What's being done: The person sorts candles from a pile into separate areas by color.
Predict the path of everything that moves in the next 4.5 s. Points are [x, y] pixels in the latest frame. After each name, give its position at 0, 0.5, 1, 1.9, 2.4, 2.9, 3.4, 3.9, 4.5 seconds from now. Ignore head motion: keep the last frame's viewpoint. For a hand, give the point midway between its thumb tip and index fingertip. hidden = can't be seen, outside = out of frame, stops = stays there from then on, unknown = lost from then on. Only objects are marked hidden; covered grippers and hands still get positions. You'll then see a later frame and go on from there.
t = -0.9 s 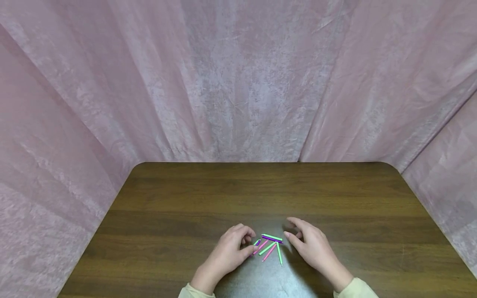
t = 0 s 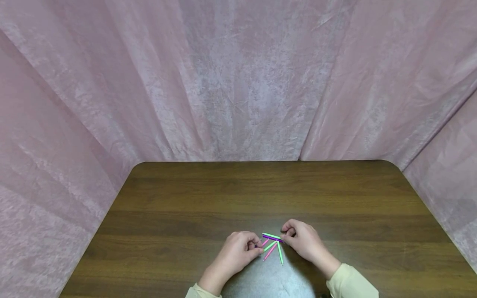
green candle: [273, 236] [273, 236] [273, 235] [273, 228] [271, 220] stops
right hand: [280, 234] [279, 238] [280, 239] [280, 229] [277, 221] stops

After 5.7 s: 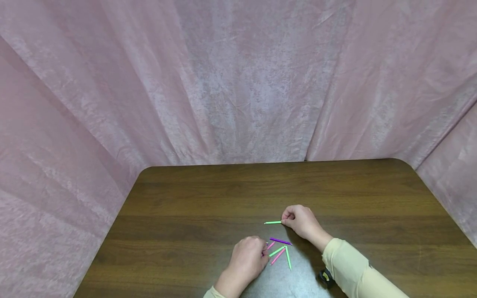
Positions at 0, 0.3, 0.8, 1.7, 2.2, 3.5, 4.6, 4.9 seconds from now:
green candle: [277, 252] [277, 252] [275, 250] [273, 252] [274, 254] [273, 243] [272, 228] [273, 226]
left hand: [260, 256] [259, 256] [258, 255] [258, 259] [260, 260] [260, 246] [260, 228] [261, 226]
right hand: [281, 221] [281, 221] [281, 221] [281, 221] [281, 221] [283, 222] [288, 246] [288, 254]

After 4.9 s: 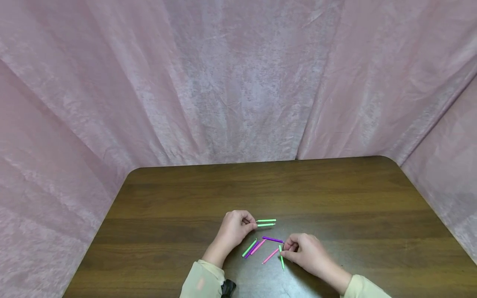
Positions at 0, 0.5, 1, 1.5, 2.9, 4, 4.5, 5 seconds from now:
right hand: [281, 252] [279, 257] [279, 260] [278, 262] [291, 264] [292, 257] [291, 253] [290, 250]

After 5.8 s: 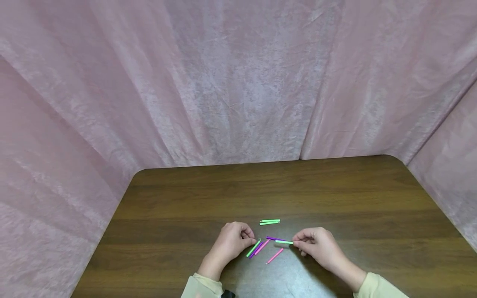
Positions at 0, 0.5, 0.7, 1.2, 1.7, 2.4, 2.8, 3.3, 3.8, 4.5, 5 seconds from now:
green candle: [285, 242] [282, 236] [281, 235] [278, 232] [277, 228] [274, 221] [272, 218] stops
left hand: [252, 239] [250, 243] [250, 246] [249, 249] [248, 250] [246, 252] stops
right hand: [290, 243] [288, 236] [287, 234] [284, 229] [282, 226] [280, 219] [278, 216] stops

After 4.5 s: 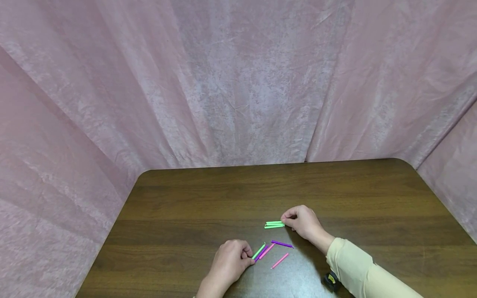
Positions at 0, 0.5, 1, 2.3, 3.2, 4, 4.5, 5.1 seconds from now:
green candle: [259, 252] [259, 252] [259, 252] [259, 251] [259, 252] [260, 247] [261, 245] [262, 240]
left hand: [251, 259] [251, 260] [250, 259] [250, 260] [249, 259] [248, 254] [251, 251] [251, 245]
right hand: [280, 221] [280, 220] [281, 218] [281, 218] [281, 217] [283, 219] [284, 224] [285, 232]

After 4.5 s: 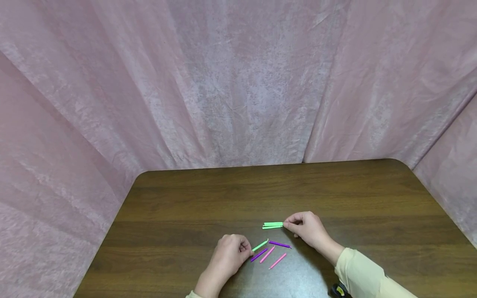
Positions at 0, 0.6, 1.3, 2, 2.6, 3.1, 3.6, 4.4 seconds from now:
green candle: [259, 246] [260, 241] [265, 237] [267, 228] [270, 225] [271, 222] stops
left hand: [249, 251] [249, 246] [254, 240] [257, 230] [259, 225] [260, 222] stops
right hand: [281, 224] [283, 232] [283, 241] [285, 245] [285, 247] [284, 250] stops

